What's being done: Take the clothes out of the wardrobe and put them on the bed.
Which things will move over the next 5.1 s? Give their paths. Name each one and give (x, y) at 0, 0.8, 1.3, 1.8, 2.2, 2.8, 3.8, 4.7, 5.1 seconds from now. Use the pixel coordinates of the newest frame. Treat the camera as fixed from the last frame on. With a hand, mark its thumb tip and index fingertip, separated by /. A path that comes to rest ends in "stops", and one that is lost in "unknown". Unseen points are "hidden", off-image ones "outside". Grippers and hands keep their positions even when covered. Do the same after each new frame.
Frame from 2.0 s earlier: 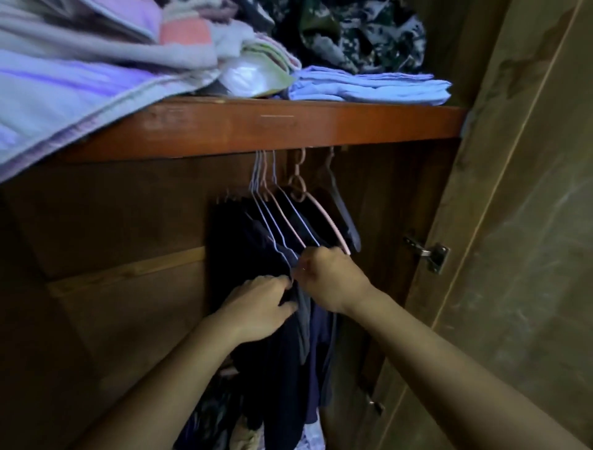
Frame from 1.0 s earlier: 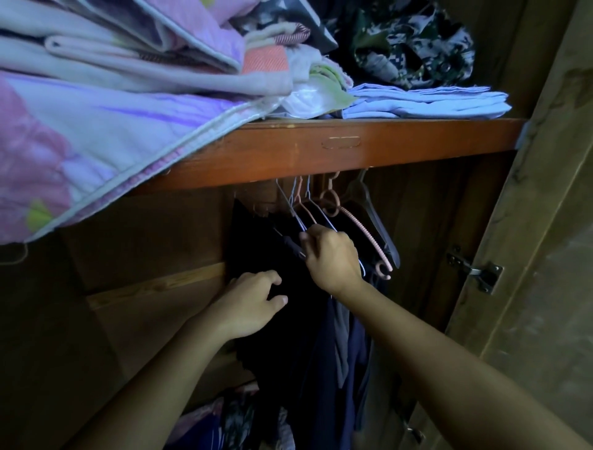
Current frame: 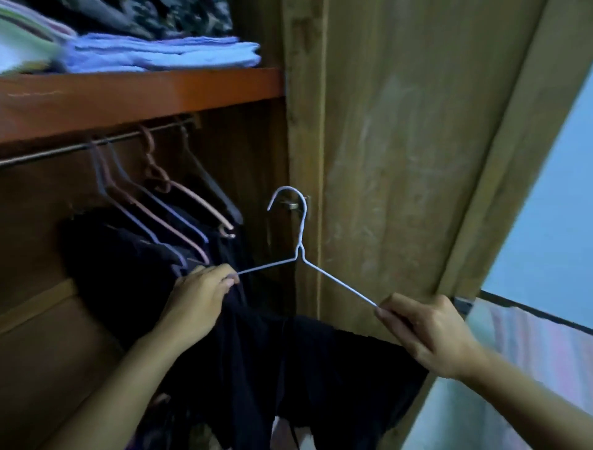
black trousers on lavender wire hanger: (296, 366) outside outside outside hidden hidden hidden outside outside
left hand: (229, 278)/(237, 280) (494, 338)/(496, 346) outside outside outside outside outside (547, 403)/(543, 381) (410, 306)/(401, 290)
right hand: (380, 306)/(392, 321) outside unknown

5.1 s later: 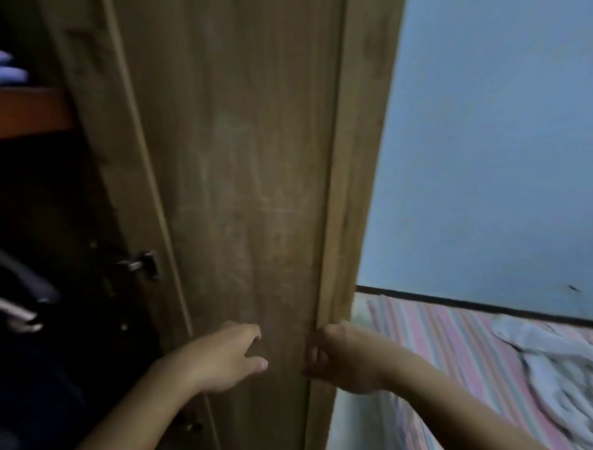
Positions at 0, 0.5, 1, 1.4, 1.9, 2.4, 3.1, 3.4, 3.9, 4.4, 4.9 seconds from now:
dark navy trousers on lavender wire hanger: hidden outside outside outside outside outside (324, 439) (392, 436) outside outside outside
left hand: (273, 358)/(265, 337) (71, 418)/(53, 393) outside outside outside outside (235, 359)/(234, 358) (315, 352)/(318, 354) (451, 440)/(445, 439) outside outside
right hand: (303, 365)/(311, 368) (46, 398)/(67, 395) outside outside outside (38, 391)/(56, 416) (408, 349)/(411, 364) (521, 386)/(520, 401) outside unknown

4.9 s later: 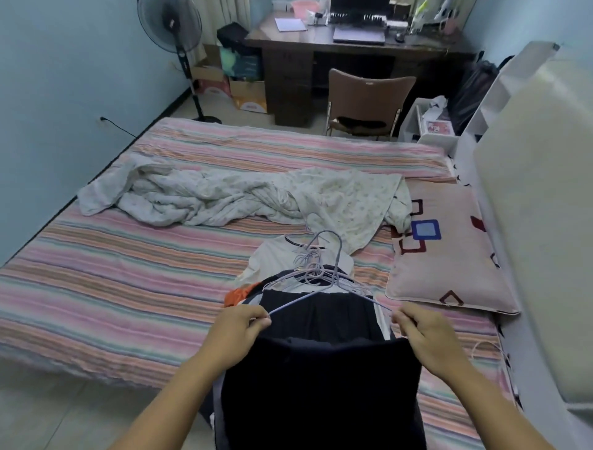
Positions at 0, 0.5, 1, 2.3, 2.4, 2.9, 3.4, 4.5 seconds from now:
dark navy trousers on lavender wire hanger: (320, 390) (319, 316) (322, 323) (226, 432) stops
left hand: (269, 322)/(266, 330) (274, 282)/(278, 283) (280, 280)/(283, 282) outside outside unknown
right hand: (396, 311)/(405, 330) (367, 289)/(359, 279) (354, 282)/(352, 283) outside/(42, 418) outside unknown

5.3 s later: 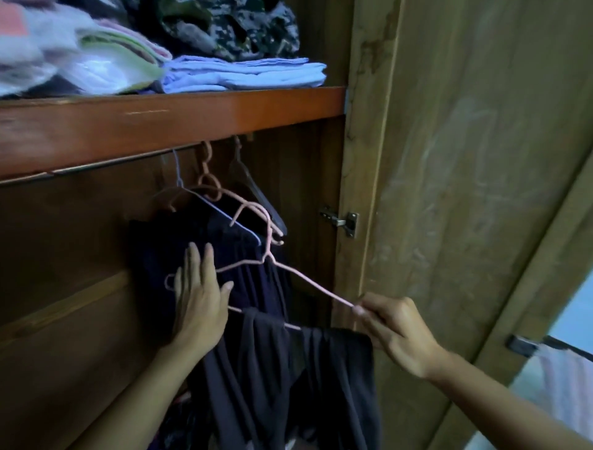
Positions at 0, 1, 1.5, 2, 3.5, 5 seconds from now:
grey trousers on pink wire hanger: (287, 371) outside outside outside hidden hidden
left hand: (228, 281)/(207, 246) outside/(586, 410) outside outside unknown
right hand: (354, 304)/(360, 323) outside unknown

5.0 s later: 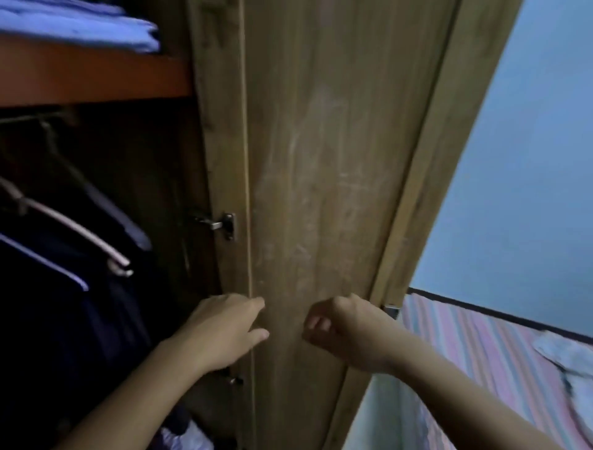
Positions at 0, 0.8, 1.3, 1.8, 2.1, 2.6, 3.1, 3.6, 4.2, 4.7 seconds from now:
navy blue trousers on lavender wire hanger: (51, 339) (13, 355) outside (10, 378) (136, 413) (365, 431) outside outside outside outside
left hand: (274, 325)/(269, 296) (37, 384)/(28, 351) outside outside (37, 334)/outside (254, 297)/(257, 298) (435, 352)/(437, 354) outside outside outside
right hand: (303, 329)/(307, 333) outside/(25, 271) outside (76, 267)/(75, 294) (203, 293)/(217, 324) (448, 359)/(450, 391) outside unknown

